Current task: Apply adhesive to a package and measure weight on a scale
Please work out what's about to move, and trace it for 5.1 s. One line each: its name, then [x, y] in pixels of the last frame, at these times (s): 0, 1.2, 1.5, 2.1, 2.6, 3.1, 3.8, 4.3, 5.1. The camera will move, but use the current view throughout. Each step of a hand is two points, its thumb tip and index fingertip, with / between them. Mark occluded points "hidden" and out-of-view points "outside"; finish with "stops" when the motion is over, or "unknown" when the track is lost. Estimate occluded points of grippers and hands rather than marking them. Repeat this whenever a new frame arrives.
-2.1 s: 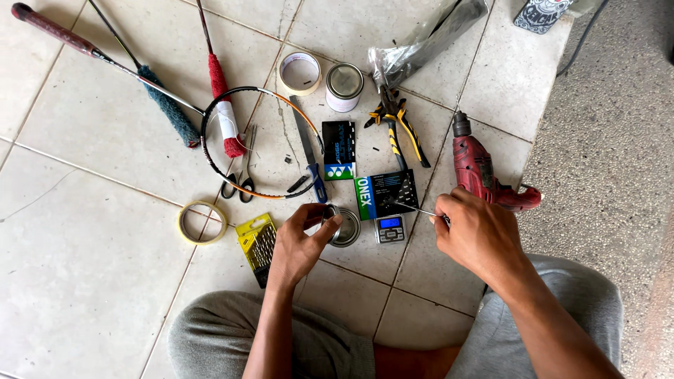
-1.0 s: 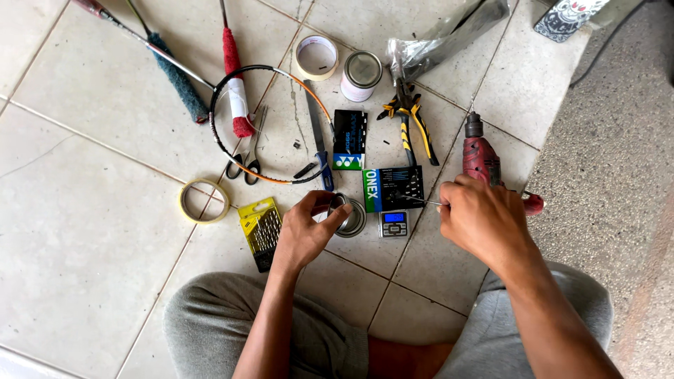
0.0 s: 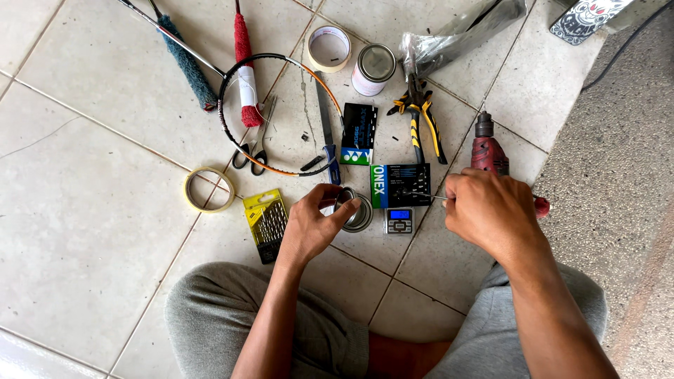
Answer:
thin metal applicator rod: [432, 196] [435, 203] [436, 203] [431, 201] [427, 200] [428, 201] [437, 195] [426, 203] [409, 211]
right hand: [452, 201]/[464, 215] [455, 210]/[464, 217] [457, 211]/[463, 219] [451, 206]/[458, 215] [447, 201]/[455, 215] [449, 205]/[455, 217] [458, 203]/[462, 209] [447, 214]/[447, 211] [430, 220]/[429, 218]

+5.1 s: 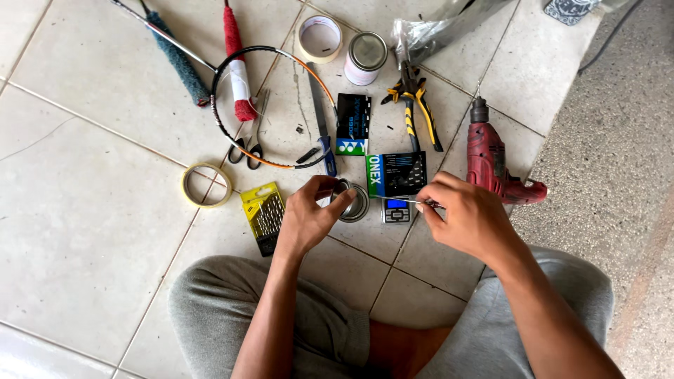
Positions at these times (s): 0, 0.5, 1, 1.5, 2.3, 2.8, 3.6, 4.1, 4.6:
thin metal applicator rod: [404, 200] [366, 206] [396, 208] [409, 194] [425, 191] [427, 190] [417, 203] [394, 204] [376, 210]
right hand: [426, 208]/[425, 207] [388, 215]/[384, 218] [406, 212]/[399, 210] [425, 208]/[420, 203] [439, 201]/[438, 196] [442, 199]/[442, 195] [427, 209]/[422, 207] [413, 209]/[406, 209] [399, 212]/[399, 225]

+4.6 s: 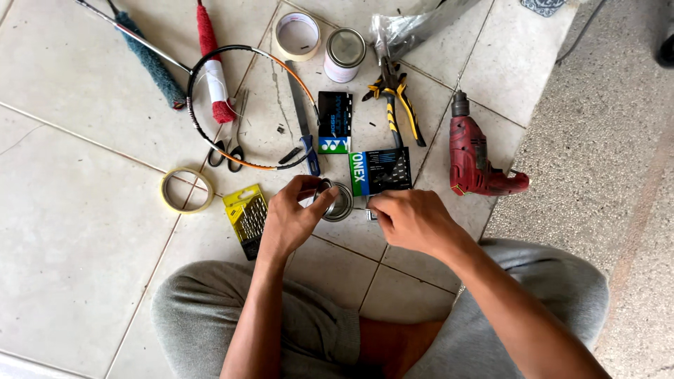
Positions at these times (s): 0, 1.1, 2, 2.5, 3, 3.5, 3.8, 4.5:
round metal can lid: [324, 187] [325, 190] [339, 199] [338, 200] [333, 201] stops
thin metal applicator rod: [359, 208] [361, 211] [404, 185] [398, 183] [367, 192] [356, 192] [356, 194] [362, 181]
left hand: [339, 189]/[323, 183] [341, 188]/[323, 185] [356, 201]/[328, 184] [354, 206]/[328, 184] [327, 202]/[320, 185] stops
right hand: [382, 209]/[383, 222] [375, 207]/[383, 223] [395, 209]/[414, 206] [388, 212]/[408, 205] [346, 197]/[348, 189] [328, 210]/[336, 184] [324, 200]/[337, 189] [347, 189]/[344, 200]

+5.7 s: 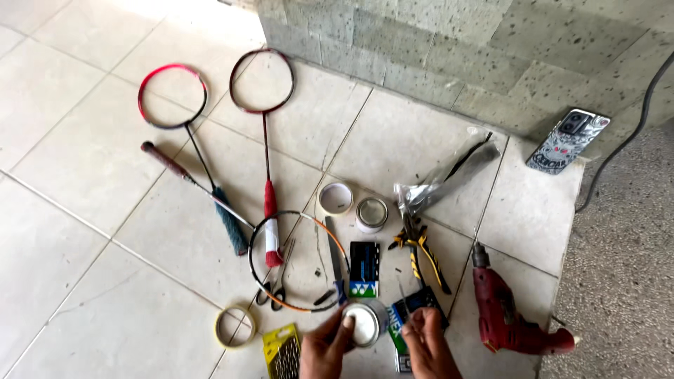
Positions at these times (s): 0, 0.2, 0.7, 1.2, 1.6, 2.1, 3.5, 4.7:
small tin can with blue label: [359, 326] [356, 241] [368, 179] stops
round metal can lid: [359, 324] [352, 241] [368, 173] stops
thin metal applicator rod: [404, 302] [410, 269] [401, 206] [432, 258] [431, 288] [479, 266] [464, 257] [401, 347]
black, green and blue Yonex package: [411, 314] [411, 314] [411, 314] [415, 319] [405, 317] [421, 288] [414, 268] [387, 317]
silver pocket digital scale: [404, 362] [404, 362] [404, 362] [404, 362] [414, 350] [410, 340] [450, 209] [450, 209]
left hand: [350, 320]/[348, 304] [344, 238]/[342, 225] [362, 166]/[360, 165] [348, 286]/[353, 257] outside/[413, 359] [435, 377]/[407, 344] [373, 313]/[385, 283] [372, 349]/[362, 315]
right hand: [408, 325]/[409, 323] [413, 294]/[416, 295] [401, 229]/[399, 217] [424, 273]/[437, 261] [434, 308]/[439, 293] [459, 298]/[468, 282] [439, 273]/[450, 261] [422, 361]/[414, 357]

